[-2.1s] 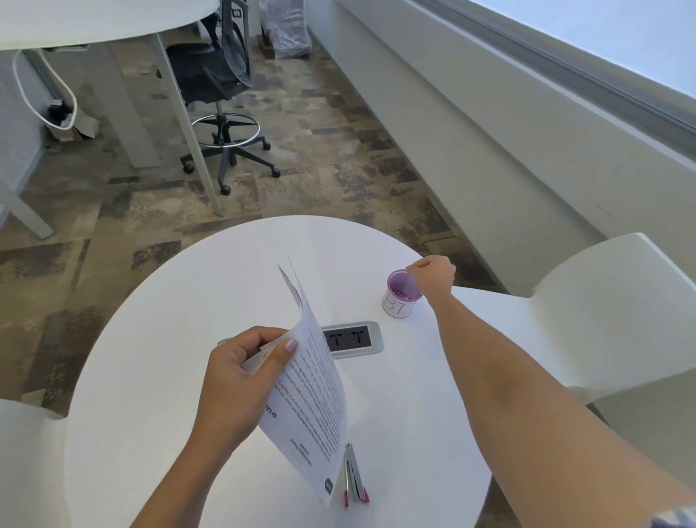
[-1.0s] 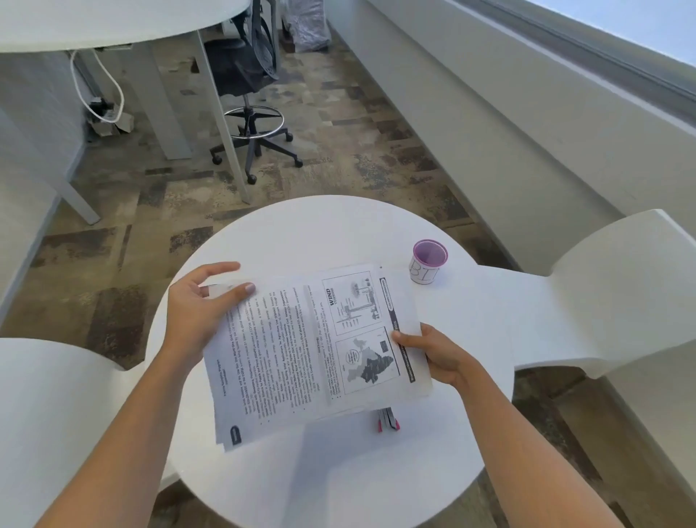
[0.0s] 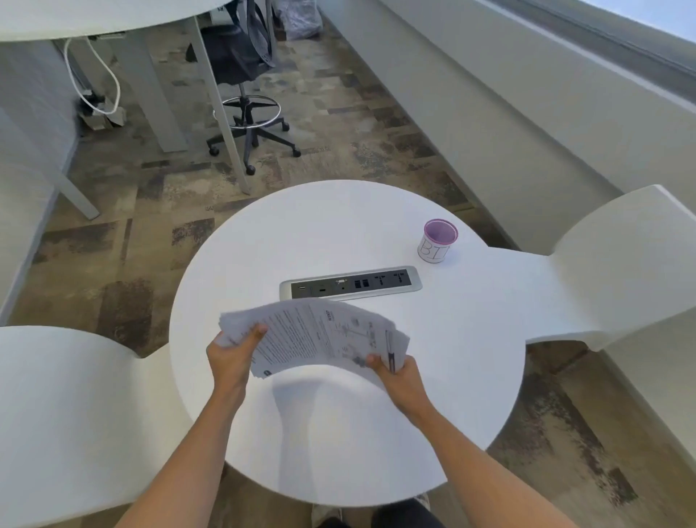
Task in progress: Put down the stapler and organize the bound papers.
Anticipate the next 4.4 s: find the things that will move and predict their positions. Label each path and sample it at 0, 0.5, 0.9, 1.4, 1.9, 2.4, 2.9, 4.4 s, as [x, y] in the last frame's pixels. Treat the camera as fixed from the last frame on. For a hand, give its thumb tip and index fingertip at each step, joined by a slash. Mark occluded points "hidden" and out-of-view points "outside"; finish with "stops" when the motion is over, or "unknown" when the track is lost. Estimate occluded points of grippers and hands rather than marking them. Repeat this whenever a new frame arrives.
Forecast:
stack of printed papers: [315, 335] [317, 354] [335, 348] [336, 342] [338, 339] [333, 338] [338, 346] [338, 347]
left hand: [263, 326]/[252, 327] [262, 330]/[257, 332] [287, 340]/[286, 338] [289, 342]/[286, 337] [295, 347]/[291, 342] [283, 348]/[278, 346] [283, 339]/[252, 328] [311, 360]/[304, 352]
right hand: [365, 355]/[365, 350] [366, 371]/[368, 351] [374, 369]/[371, 358] [385, 372]/[378, 365] [387, 359]/[381, 348] [392, 366]/[375, 357] [402, 360]/[395, 359] [381, 360]/[370, 349]

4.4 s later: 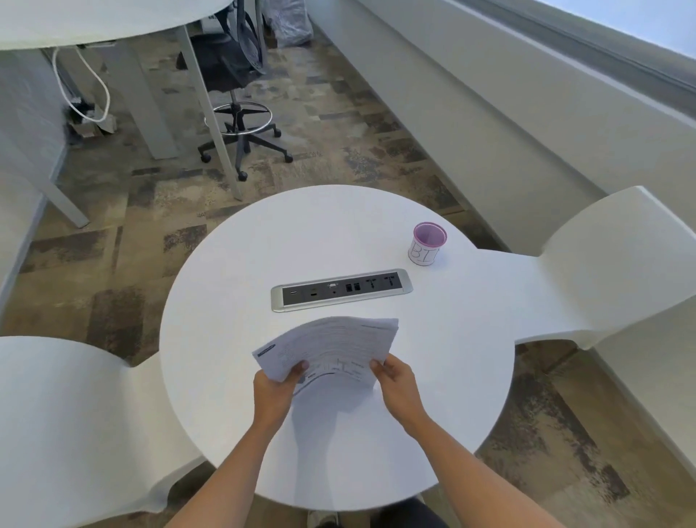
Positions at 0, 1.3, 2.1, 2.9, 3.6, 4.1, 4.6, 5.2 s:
stack of printed papers: [329, 351] [308, 343] [344, 308] [352, 299] [359, 300] [367, 307] [368, 309] [369, 302]
small pink and silver stapler: hidden [400, 391] [487, 256] [539, 245] [545, 256] [568, 211] [566, 195] [565, 183]
left hand: [303, 364]/[296, 356] [286, 344]/[279, 339] [312, 303]/[307, 290] [309, 296]/[306, 280] [316, 292]/[314, 287] [326, 295]/[324, 282] stops
right hand: [373, 363]/[361, 352] [398, 390]/[402, 381] [490, 254]/[473, 261] [496, 248]/[484, 231] [494, 259]/[476, 219] [518, 222]/[509, 218] [507, 206]/[499, 208] [507, 198]/[501, 201]

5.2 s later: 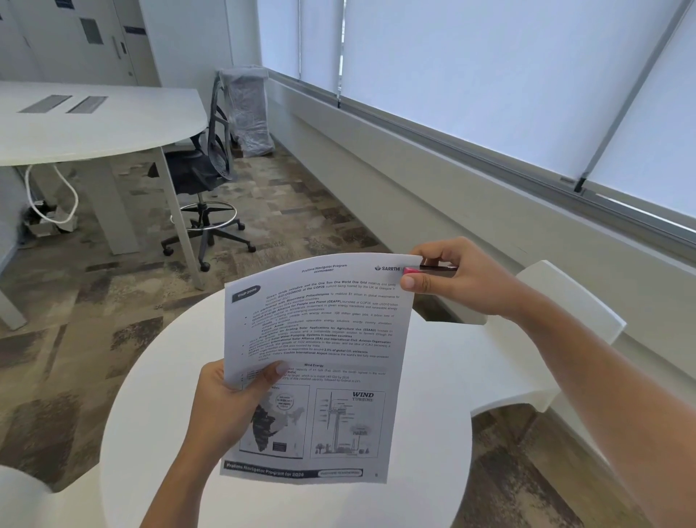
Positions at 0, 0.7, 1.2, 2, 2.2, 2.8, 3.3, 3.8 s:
stack of printed papers: [315, 367] [315, 360] [313, 360] [298, 395] [296, 411] [299, 439] [301, 448] [300, 455]
small pink and silver stapler: [430, 268] [416, 271] [421, 258] [381, 357] [379, 383] [374, 417] stops
left hand: [284, 364]/[281, 351] [285, 359]/[283, 352] [286, 359]/[280, 347] [279, 389]/[269, 382] [280, 406]/[269, 401] [285, 434]/[274, 434] [292, 443]/[281, 443] [276, 464]/[257, 453]
right hand: [399, 279]/[399, 281] [390, 278]/[389, 278] [411, 250]/[398, 254] [375, 359]/[378, 355] [375, 386]/[377, 388] [373, 422]/[378, 426] [332, 463]/[330, 436] [329, 490]/[329, 454]

